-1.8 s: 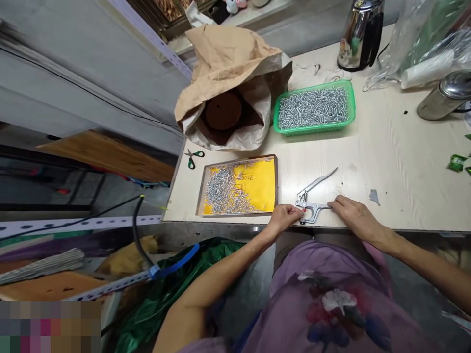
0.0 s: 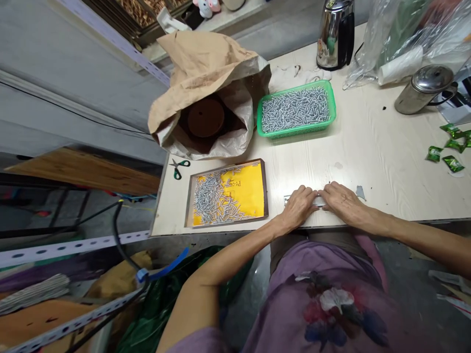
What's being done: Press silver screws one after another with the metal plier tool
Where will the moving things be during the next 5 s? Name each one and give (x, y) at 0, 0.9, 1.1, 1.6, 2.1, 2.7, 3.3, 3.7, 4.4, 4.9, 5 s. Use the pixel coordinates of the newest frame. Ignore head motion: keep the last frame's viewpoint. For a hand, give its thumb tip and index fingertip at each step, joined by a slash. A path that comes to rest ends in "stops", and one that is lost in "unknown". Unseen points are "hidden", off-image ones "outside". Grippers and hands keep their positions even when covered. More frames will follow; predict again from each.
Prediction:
metal plier tool: (317, 200) (301, 198) (304, 195) (293, 205) (293, 205) (304, 198) (306, 198) (307, 199) (307, 200) (309, 200) (316, 199)
left hand: (318, 206)/(318, 197) (331, 222)/(331, 203) (329, 234)/(335, 219) (224, 179)/(229, 181) (221, 180)/(229, 180) (295, 209)/(292, 213) (300, 215)/(295, 218) (300, 217)/(296, 220) (301, 217)/(298, 221) (306, 210)/(303, 205) (317, 209)/(314, 194)
right hand: (324, 200)/(321, 197) (314, 173)/(316, 176) (290, 206)/(293, 208) (281, 164)/(280, 168) (295, 171)/(292, 170) (324, 201)/(324, 207) (327, 200)/(325, 208) (327, 201)/(324, 207) (319, 205)/(308, 177) (319, 202)/(320, 192) (321, 202)/(320, 191)

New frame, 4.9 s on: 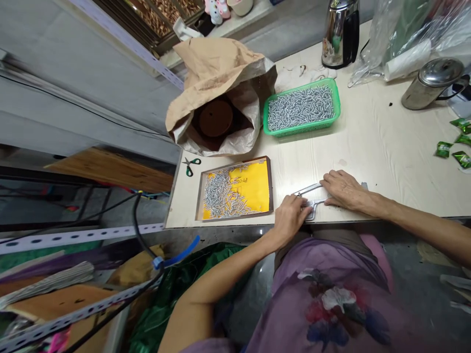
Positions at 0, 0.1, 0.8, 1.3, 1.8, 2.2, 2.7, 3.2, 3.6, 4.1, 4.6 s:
metal plier tool: (313, 197) (320, 196) (325, 196) (310, 193) (311, 190) (304, 192) (304, 196) (306, 194) stops
left hand: (310, 206)/(307, 202) (321, 205)/(318, 191) (325, 200)/(322, 196) (337, 215)/(337, 195) (338, 242)/(343, 228) (232, 186)/(236, 186) (231, 180)/(235, 184) (295, 206)/(294, 208) (299, 206)/(298, 211) stops
right hand: (324, 199)/(324, 189) (325, 199)/(324, 188) (329, 196)/(330, 200) (329, 175)/(328, 175) (299, 206)/(304, 208) (288, 202)/(291, 206) (298, 116)/(297, 110) (319, 202)/(316, 200) (326, 199)/(319, 202) (319, 201)/(316, 181) (320, 202)/(315, 174)

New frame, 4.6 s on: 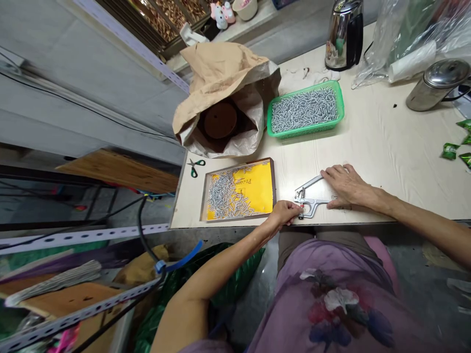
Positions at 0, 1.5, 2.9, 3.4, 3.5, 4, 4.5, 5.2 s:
metal plier tool: (313, 195) (326, 192) (304, 202) (308, 198) (310, 197) stops
silver screw: hidden hidden hidden (270, 191) (291, 203) (301, 209) stops
left hand: (304, 209)/(301, 213) (327, 202)/(328, 188) (240, 178)/(242, 182) (268, 190)/(269, 193) (290, 204)/(288, 206) (299, 212)/(298, 216) (305, 214)/(298, 218) (300, 211)/(296, 218)
right hand: (324, 203)/(319, 175) (332, 198)/(328, 186) (299, 108)/(300, 113) (323, 204)/(321, 203) (327, 206)/(325, 207) (329, 205)/(328, 210) (326, 211)/(319, 183) (328, 203)/(326, 190)

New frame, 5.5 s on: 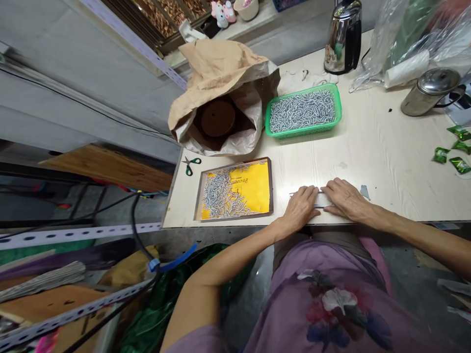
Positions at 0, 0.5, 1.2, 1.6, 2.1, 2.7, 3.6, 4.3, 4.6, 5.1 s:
metal plier tool: (319, 199) (322, 198) (303, 197) (305, 195) (297, 201) (297, 201) (311, 194) stops
left hand: (318, 210)/(320, 192) (322, 203)/(318, 201) (338, 230)/(335, 209) (325, 251)/(327, 242) (230, 182)/(234, 184) (232, 180)/(235, 184) (301, 204)/(297, 209) (307, 208)/(303, 213) (308, 211)/(305, 216) (308, 212)/(304, 217)
right hand: (324, 204)/(321, 195) (327, 198)/(326, 203) (324, 172)/(327, 175) (290, 210)/(293, 212) (284, 166)/(280, 167) (303, 143)/(303, 142) (337, 194)/(332, 201) (336, 196)/(331, 201) (335, 197)/(330, 201) (322, 202)/(309, 175)

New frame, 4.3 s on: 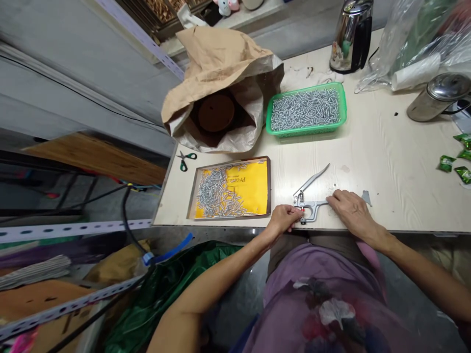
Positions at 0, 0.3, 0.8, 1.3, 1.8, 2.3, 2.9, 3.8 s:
metal plier tool: (312, 197) (312, 197) (311, 199) (312, 200) (324, 200) (328, 202) (329, 202) (310, 204)
left hand: (306, 212)/(302, 217) (307, 215)/(303, 220) (307, 216)/(303, 221) (303, 215)/(302, 223) (322, 208)/(325, 189) (327, 207)/(327, 201) (327, 206)/(328, 206) (292, 213)/(294, 216)
right hand: (337, 201)/(331, 205) (335, 202)/(331, 205) (322, 206)/(310, 178) (324, 202)/(314, 184) (327, 205)/(316, 183) (333, 205)/(333, 205) (332, 207)/(333, 205) (330, 210)/(329, 195)

